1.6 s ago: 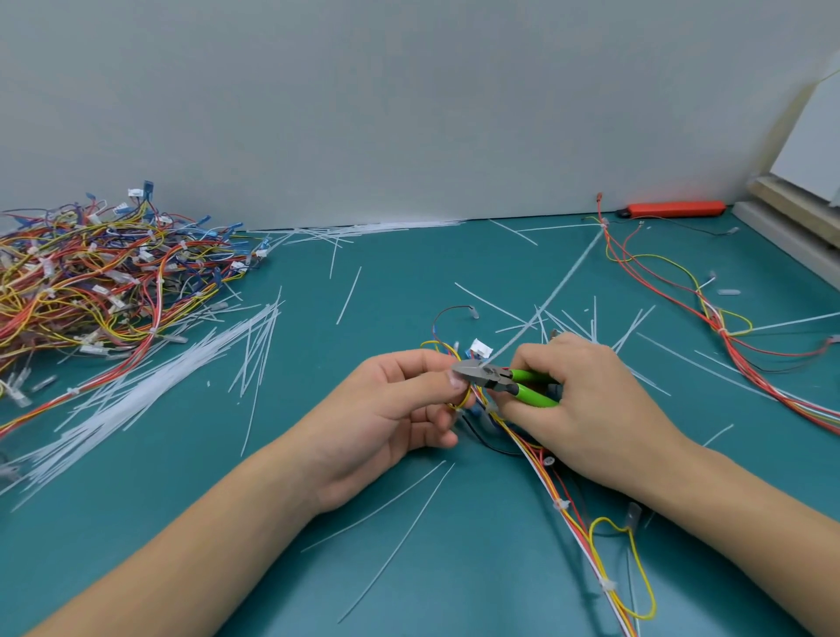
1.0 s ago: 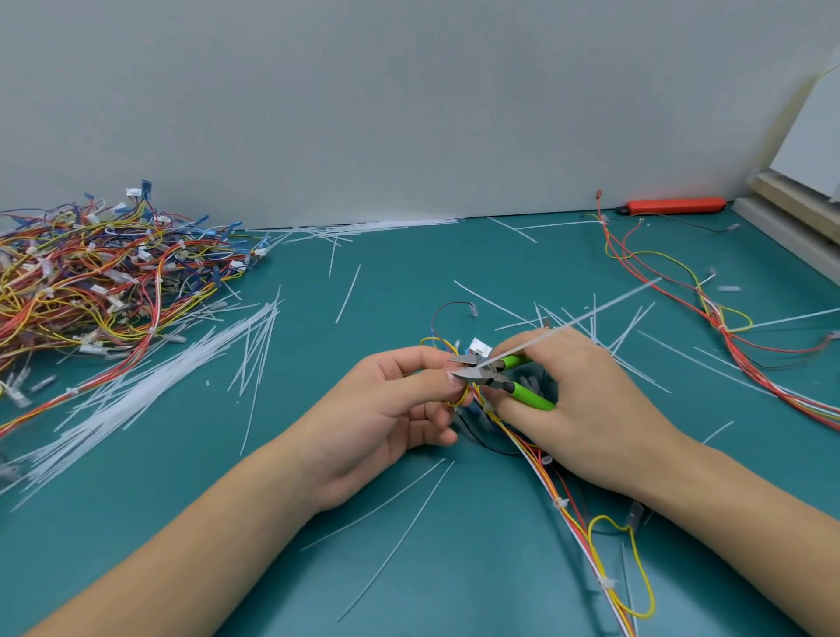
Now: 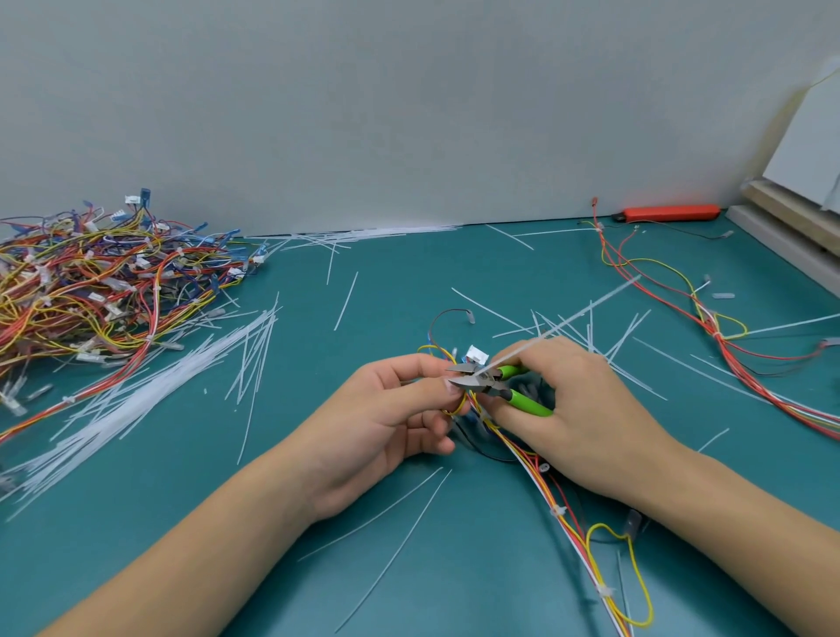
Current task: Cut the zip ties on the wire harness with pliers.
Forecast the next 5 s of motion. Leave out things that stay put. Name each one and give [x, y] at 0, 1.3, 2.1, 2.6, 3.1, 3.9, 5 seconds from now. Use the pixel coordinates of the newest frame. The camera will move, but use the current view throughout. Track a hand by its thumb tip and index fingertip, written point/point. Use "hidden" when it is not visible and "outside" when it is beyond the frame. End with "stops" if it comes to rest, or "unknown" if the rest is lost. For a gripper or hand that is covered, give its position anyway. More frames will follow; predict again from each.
right hand: [487, 400]/[483, 384] [487, 398]/[483, 383] [496, 404]/[525, 413] [490, 404]/[482, 384] [491, 402]/[520, 410] [490, 404]/[482, 381] [488, 402]/[484, 382]

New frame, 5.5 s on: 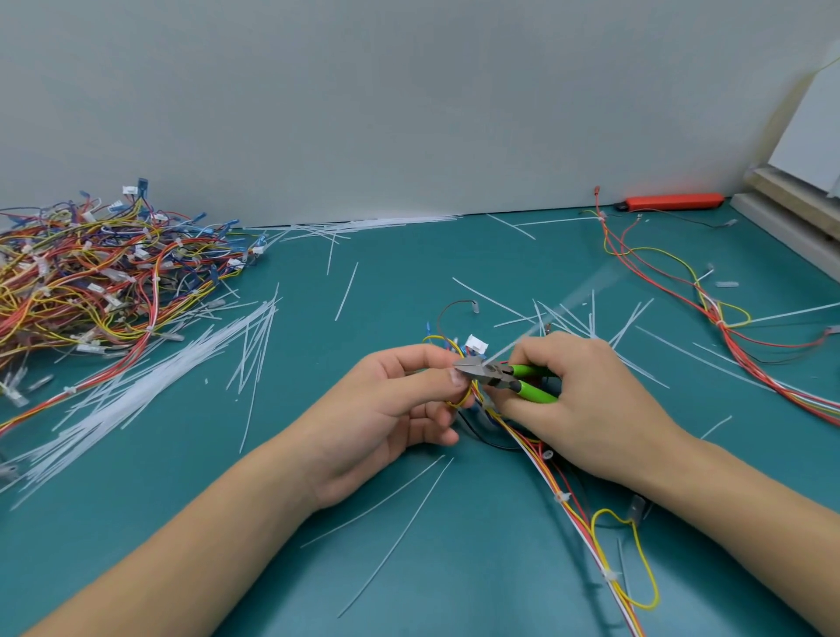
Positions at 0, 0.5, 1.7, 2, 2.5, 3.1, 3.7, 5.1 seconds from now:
white zip tie tail: [556, 311] [556, 311] [556, 311] [556, 311] [556, 311] [556, 311] [556, 311] [534, 287]
right hand: [493, 392]/[518, 397] [488, 391]/[482, 371] [490, 392]/[489, 381] [491, 394]/[488, 383] [502, 394]/[526, 404] [489, 395]/[486, 378] [487, 396]/[484, 383] [493, 384]/[525, 394]

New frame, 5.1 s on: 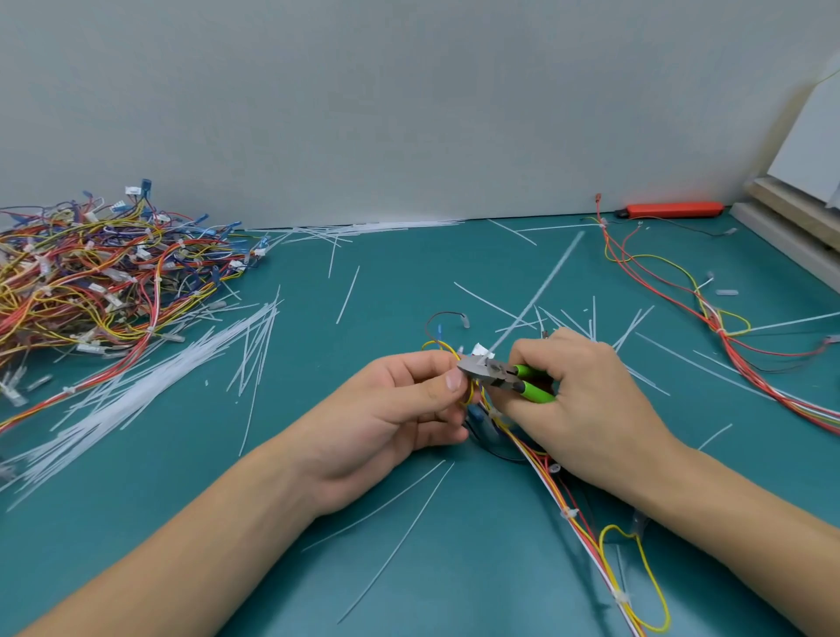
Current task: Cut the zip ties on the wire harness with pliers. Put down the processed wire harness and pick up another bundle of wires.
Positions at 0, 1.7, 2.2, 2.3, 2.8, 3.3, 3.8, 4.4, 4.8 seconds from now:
green-handled cutting pliers: [512, 378] [628, 289] [628, 289] [627, 290] [625, 289] [727, 290] [713, 233] [530, 247] [574, 309]
multicolored wire harness with yellow loop: [539, 468] [299, 392] [55, 273] hidden hidden hidden hidden [11, 353] [11, 353]
multicolored wire harness with long red wires: [739, 363] [739, 363] [739, 363] [739, 363] [739, 363] [754, 381] [817, 330] [468, 340] [424, 340]
short black wire with clear terminals: hidden hidden hidden hidden hidden hidden hidden [678, 508] [578, 472]
white zip tie tail: [538, 293] [494, 403] stops
left hand: [468, 381]/[479, 383] [400, 292]/[383, 317] [131, 199]/[119, 192] unknown
right hand: [495, 390]/[527, 399] [590, 275]/[568, 296] [591, 273]/[570, 299] [591, 272]/[571, 298] [587, 276]/[571, 298] [707, 303]/[726, 315] [710, 251]/[696, 245] [495, 243]/[472, 239] [536, 329]/[538, 341]

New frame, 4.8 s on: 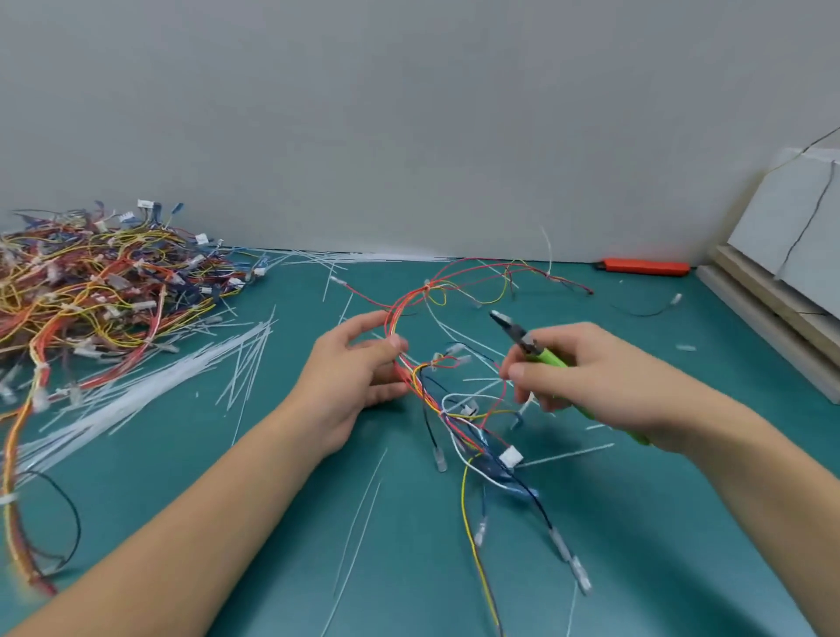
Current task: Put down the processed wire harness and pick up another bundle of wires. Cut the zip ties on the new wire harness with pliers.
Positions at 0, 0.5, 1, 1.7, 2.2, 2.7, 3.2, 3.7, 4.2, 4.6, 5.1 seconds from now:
green-handled cutting pliers: [542, 355] [511, 440] [619, 347] [615, 369] [616, 393] [633, 394] [661, 372] [768, 303] [543, 391] [544, 397] [519, 407]
multicolored wire harness with long red wires: [407, 370] [380, 363] [375, 358] [417, 388] [414, 397] [422, 399] [429, 379] [435, 375] [460, 387] [463, 393] [462, 405]
short black wire with clear terminals: [538, 506] [534, 431] [531, 361] [539, 392] [559, 415] [564, 420] [586, 395] [713, 326] [720, 342] stops
white zip tie tail: hidden hidden hidden hidden hidden [490, 373] [506, 331] [513, 329] [540, 335] [540, 342] [520, 352]
left hand: [404, 342]/[398, 320] [370, 346]/[373, 323] [363, 331]/[314, 312] [444, 360]/[447, 363] [456, 410]/[458, 403] [459, 439]/[454, 422] [440, 401]/[451, 403] [452, 393]/[456, 391] [487, 409]/[490, 417] [433, 342]/[449, 340] [450, 328]/[465, 364]
right hand: [508, 370]/[509, 381] [489, 492]/[510, 463] [574, 366]/[573, 355] [578, 381]/[573, 386] [595, 413]/[589, 415] [609, 418]/[612, 424] [637, 392]/[641, 402] [740, 300]/[739, 301] [505, 399]/[506, 407] [512, 399]/[519, 411] [491, 411]/[501, 423]

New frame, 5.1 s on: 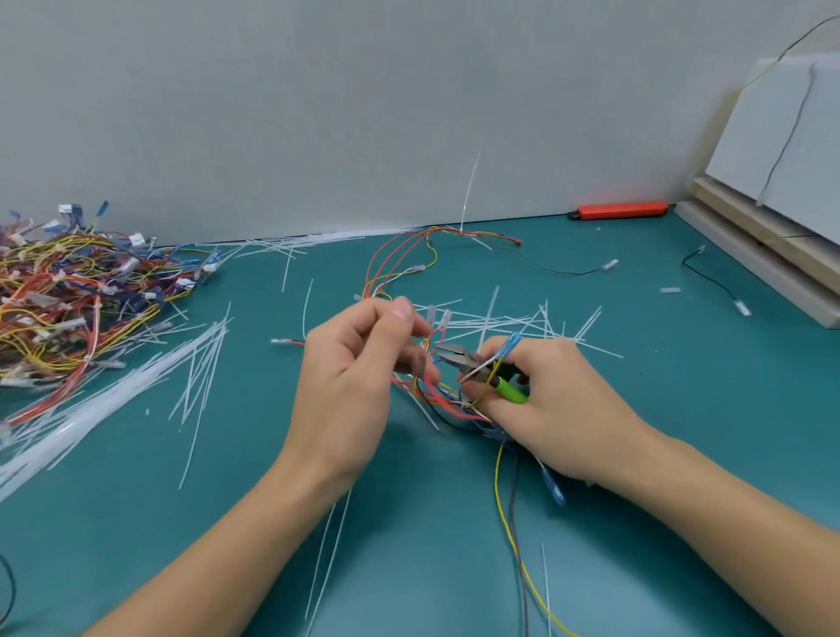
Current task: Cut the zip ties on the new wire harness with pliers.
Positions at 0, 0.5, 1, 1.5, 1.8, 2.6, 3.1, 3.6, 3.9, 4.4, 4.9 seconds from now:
green-handled cutting pliers: [496, 378] [525, 349] [527, 345] [538, 337] [541, 330] [566, 350] [560, 365] [535, 386] [534, 385] [596, 311] [536, 369]
multicolored wire harness with long red wires: [427, 387] [434, 373] [436, 378] [440, 376] [440, 374] [430, 373] [438, 379] [439, 383] [441, 383] [442, 383] [445, 373]
white zip tie tail: [488, 319] [511, 303] [500, 307] [514, 300] [520, 298] [463, 317] [469, 345] [453, 356] [463, 338] [473, 454] [444, 541]
left hand: [404, 302]/[426, 340] [459, 375]/[470, 378] [484, 406]/[469, 389] [478, 398]/[481, 376] [482, 370]/[482, 390] [468, 379]/[455, 382] [460, 389]/[467, 394] [467, 395]/[474, 409] [467, 393]/[471, 409] [467, 391]/[472, 393] [470, 381]/[477, 374]
right hand: [467, 386]/[478, 398] [483, 361]/[484, 364] [481, 353]/[486, 358] [489, 348]/[492, 353] [494, 342]/[497, 345] [532, 364]/[542, 366] [552, 383]/[530, 377] [516, 401]/[511, 402] [514, 398]/[517, 398] [555, 317]/[550, 321] [491, 392]/[488, 382]

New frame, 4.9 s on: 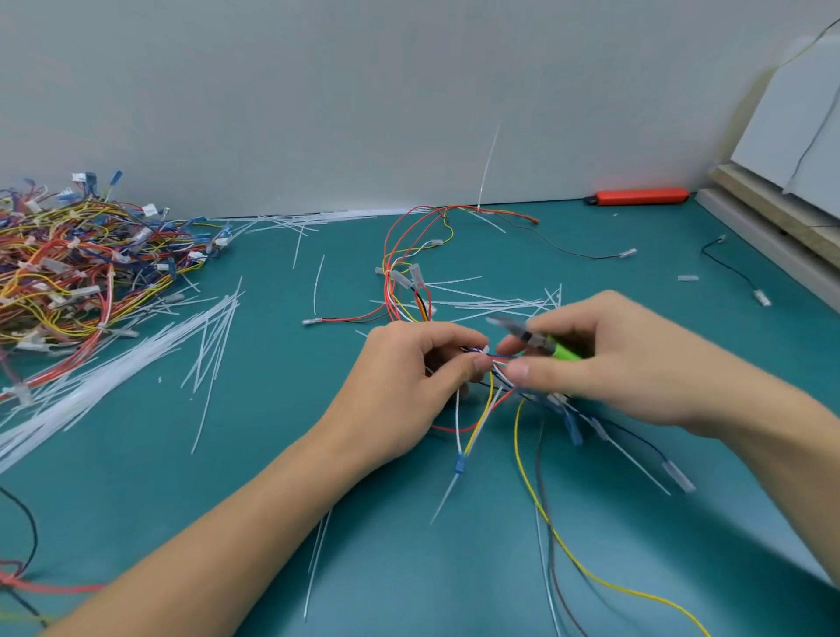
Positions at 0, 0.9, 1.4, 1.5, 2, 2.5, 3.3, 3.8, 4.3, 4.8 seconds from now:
green-handled cutting pliers: [551, 348] [649, 350] [551, 326] [557, 327] [583, 290] [590, 311] [596, 334] [570, 318] [552, 338] [550, 341]
multicolored wire harness with long red wires: [457, 351] [510, 371] [513, 388] [517, 390] [505, 376] [499, 379] [495, 394] [486, 407] stops
white zip tie tail: hidden hidden hidden hidden [492, 267] [470, 272] [455, 281] [514, 293] [525, 299] [519, 285]
left hand: [481, 360]/[489, 353] [490, 372]/[501, 342] [497, 386]/[524, 376] [500, 385]/[517, 385] [509, 339]/[510, 331] [502, 360]/[498, 341] [501, 366]/[494, 371] [503, 383]/[493, 387] stops
right hand: [504, 369]/[500, 361] [611, 380]/[603, 373] [515, 346]/[511, 331] [522, 346]/[520, 340] [517, 305]/[527, 294] [536, 320]/[545, 337] [547, 356]/[551, 362] [550, 338]/[551, 337] [536, 358]/[541, 362] [528, 361]/[540, 362]

